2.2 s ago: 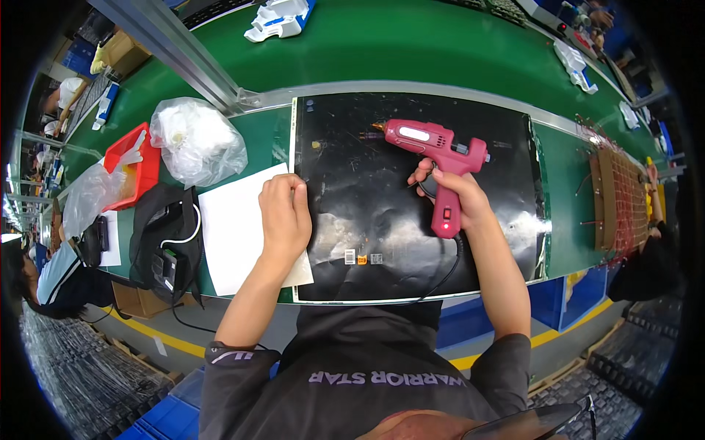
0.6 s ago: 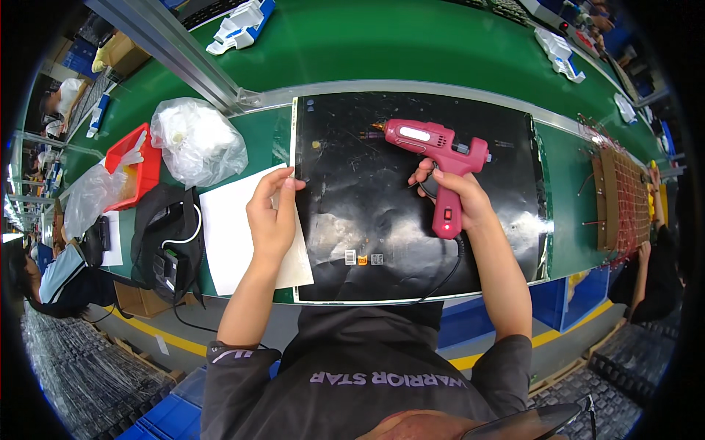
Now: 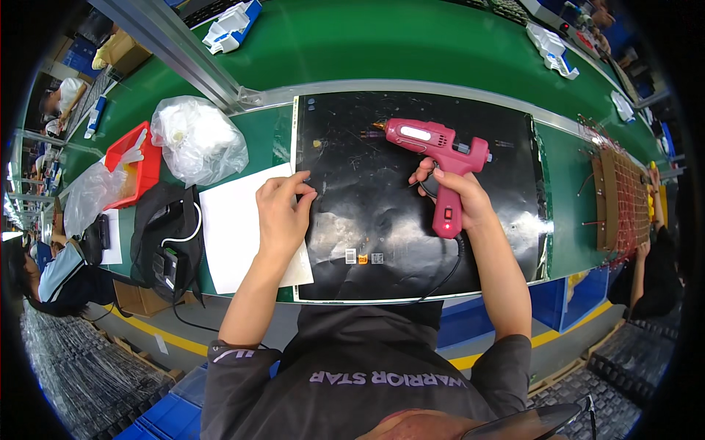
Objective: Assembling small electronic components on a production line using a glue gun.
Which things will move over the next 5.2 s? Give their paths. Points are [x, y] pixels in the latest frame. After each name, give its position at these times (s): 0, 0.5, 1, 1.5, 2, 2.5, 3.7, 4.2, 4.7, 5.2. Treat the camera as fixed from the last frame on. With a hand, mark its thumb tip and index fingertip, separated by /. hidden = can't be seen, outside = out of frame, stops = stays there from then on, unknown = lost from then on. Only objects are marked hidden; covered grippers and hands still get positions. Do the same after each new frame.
left hand: [308, 195]/[307, 174] [269, 177]/[278, 164] [279, 176]/[291, 167] [309, 278]/[318, 277] [319, 326]/[319, 322] [303, 290]/[303, 274] [308, 279]/[305, 266] [317, 269]/[312, 253] [334, 287]/[335, 269] [346, 340]/[366, 317]

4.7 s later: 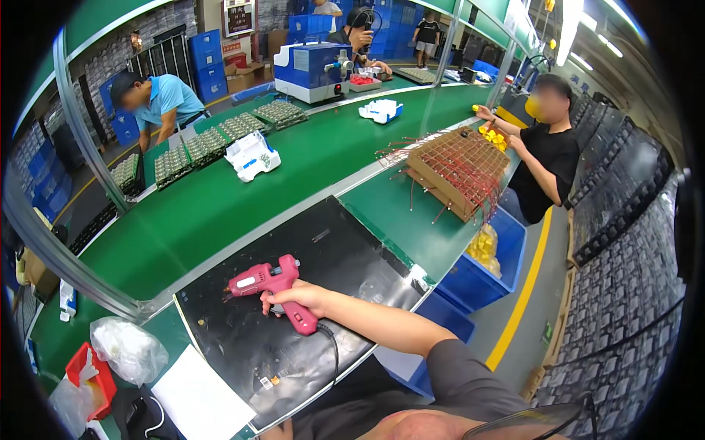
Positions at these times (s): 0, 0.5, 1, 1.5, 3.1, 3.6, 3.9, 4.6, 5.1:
left hand: [298, 416]/[290, 404] [311, 439]/[314, 417] [260, 419]/[255, 392] unknown

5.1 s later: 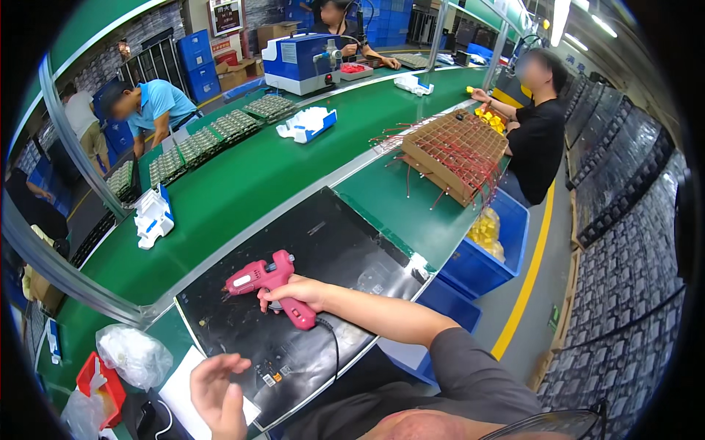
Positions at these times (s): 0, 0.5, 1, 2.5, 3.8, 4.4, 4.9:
left hand: [234, 387]/[211, 351] [249, 350]/[241, 334] [254, 347]/[250, 336] [263, 348]/[259, 337] stops

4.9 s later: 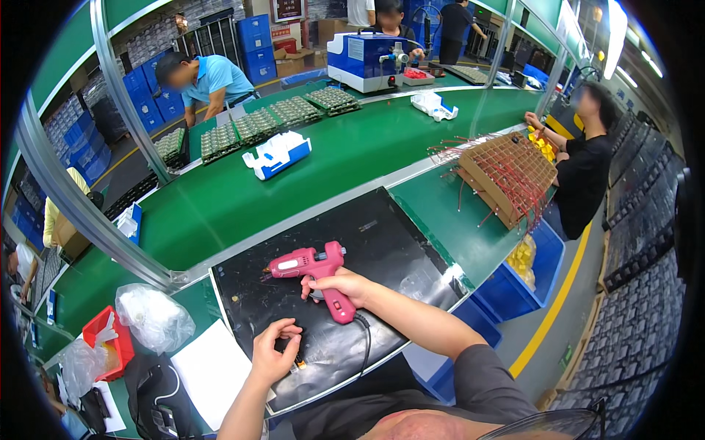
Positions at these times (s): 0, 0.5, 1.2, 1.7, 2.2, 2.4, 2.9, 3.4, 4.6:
pink hot glue gun: [319, 266] [317, 268] [315, 267] [315, 267] [317, 266] [315, 272] [315, 274] [312, 280] [314, 268]
left hand: [296, 337]/[292, 320] [297, 339]/[296, 327] [302, 340]/[302, 330] [303, 338]/[304, 329] [297, 296]/[299, 284] [302, 275]/[309, 278] [299, 276]/[302, 285] [301, 285]/[301, 292] [285, 348]/[281, 331]
right hand: [310, 281]/[303, 281] [307, 283]/[304, 281] [313, 283]/[305, 280] [317, 282]/[309, 279] [321, 283]/[311, 277] [318, 287]/[307, 279] [317, 295]/[303, 281] [315, 296]/[307, 293] [313, 286]/[309, 275]

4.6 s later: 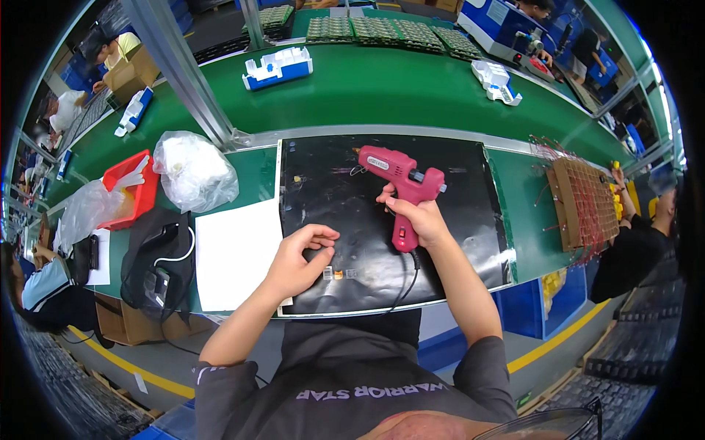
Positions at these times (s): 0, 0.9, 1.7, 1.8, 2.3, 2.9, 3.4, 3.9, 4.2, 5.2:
pink hot glue gun: [405, 183] [342, 177] stops
left hand: [328, 251]/[332, 233] [324, 251]/[326, 239] [321, 248]/[323, 235] [320, 248]/[322, 235] [319, 247]/[323, 236] [322, 240]/[323, 224] [367, 308]/[381, 289] [375, 285]/[382, 269] [365, 263]/[371, 248] unknown
right hand: [388, 201]/[386, 188] [333, 201]/[344, 181] [380, 187]/[389, 161] [386, 188]/[395, 161] [372, 202]/[383, 172] [373, 201]/[382, 175] [372, 199]/[378, 176] [387, 195]/[389, 186] [390, 192]/[392, 183] [389, 195]/[391, 189]

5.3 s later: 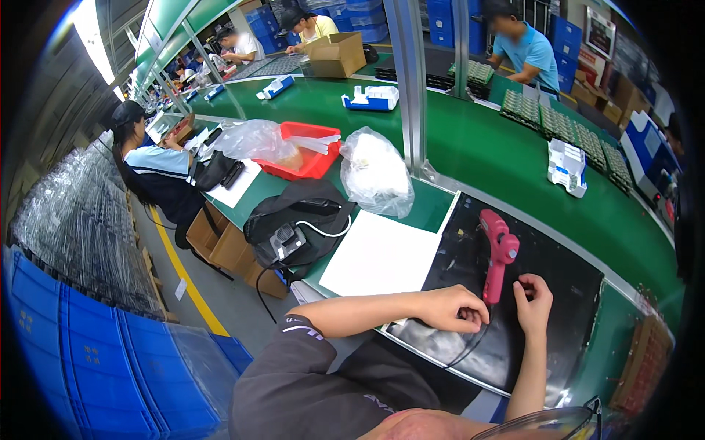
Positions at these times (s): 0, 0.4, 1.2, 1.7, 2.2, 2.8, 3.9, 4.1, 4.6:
left hand: [474, 330]/[482, 323] [473, 329]/[480, 322] [469, 334]/[479, 328] [465, 331]/[479, 322] [486, 336]/[515, 310] [530, 329]/[549, 275] [534, 312]/[550, 259] [535, 313]/[555, 263] [523, 329]/[549, 294]
right hand: [518, 284]/[521, 280] [518, 284]/[522, 280] [517, 285]/[521, 284] [511, 282]/[517, 289] [507, 283]/[521, 270] [519, 283]/[541, 263] [517, 286]/[548, 257] [517, 285]/[549, 257] [510, 286]/[542, 259]

